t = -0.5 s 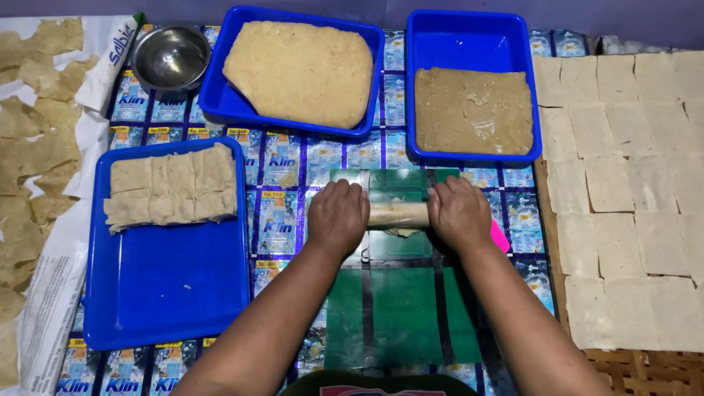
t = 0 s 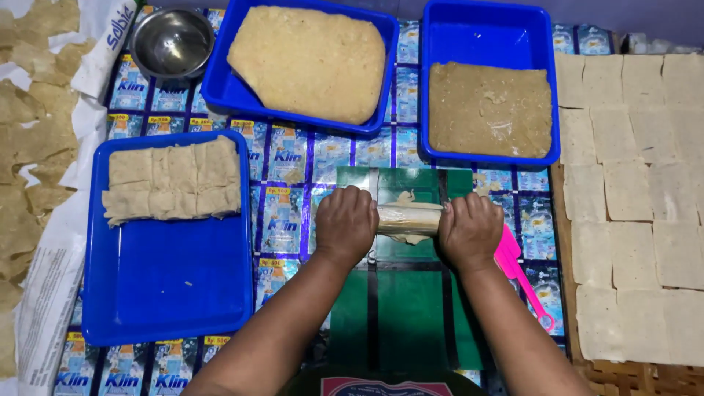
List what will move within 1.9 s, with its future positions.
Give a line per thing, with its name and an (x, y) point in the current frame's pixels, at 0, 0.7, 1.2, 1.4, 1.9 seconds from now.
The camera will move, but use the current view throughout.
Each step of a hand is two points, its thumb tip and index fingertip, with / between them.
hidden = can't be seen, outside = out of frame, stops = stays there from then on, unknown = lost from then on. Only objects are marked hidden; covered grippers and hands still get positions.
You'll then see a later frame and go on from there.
wooden rolling pin: (408, 219) (407, 227) (402, 241) (401, 254) (426, 272)
left hand: (375, 204)/(365, 205) (360, 189)/(358, 150) (364, 213)/(361, 180) (371, 213)/(368, 181) (434, 216)/(446, 186)
right hand: (445, 205)/(454, 213) (435, 185)/(453, 149) (431, 223)/(436, 183) (433, 272)/(429, 240) (425, 294)/(455, 264)

